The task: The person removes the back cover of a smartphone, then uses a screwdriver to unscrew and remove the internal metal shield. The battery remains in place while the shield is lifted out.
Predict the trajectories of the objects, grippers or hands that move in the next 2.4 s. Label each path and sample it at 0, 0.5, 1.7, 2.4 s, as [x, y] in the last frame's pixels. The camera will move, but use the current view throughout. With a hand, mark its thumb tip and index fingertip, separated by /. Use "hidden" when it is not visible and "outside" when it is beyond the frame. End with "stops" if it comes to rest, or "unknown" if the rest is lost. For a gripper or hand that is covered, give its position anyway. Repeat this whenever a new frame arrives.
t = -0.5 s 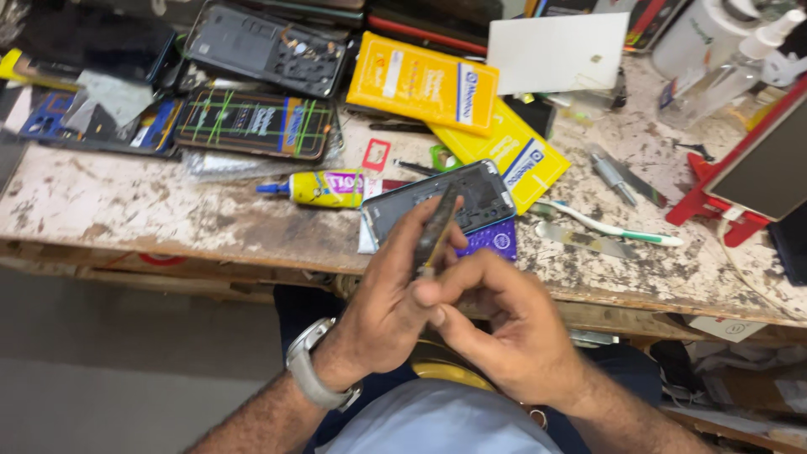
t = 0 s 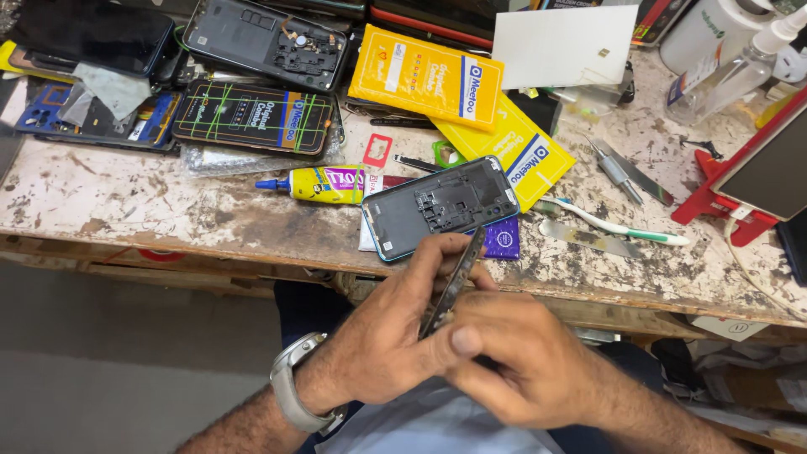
opened smartphone body: [454, 281] [475, 308] [430, 372] [335, 324]
left hand: [480, 340]/[474, 243] [502, 408]/[477, 246] [442, 433]/[438, 323] [297, 252]/[379, 259]
right hand: [455, 363]/[465, 352] [479, 394]/[486, 395] [438, 441]/[433, 432] [585, 382]/[559, 402]

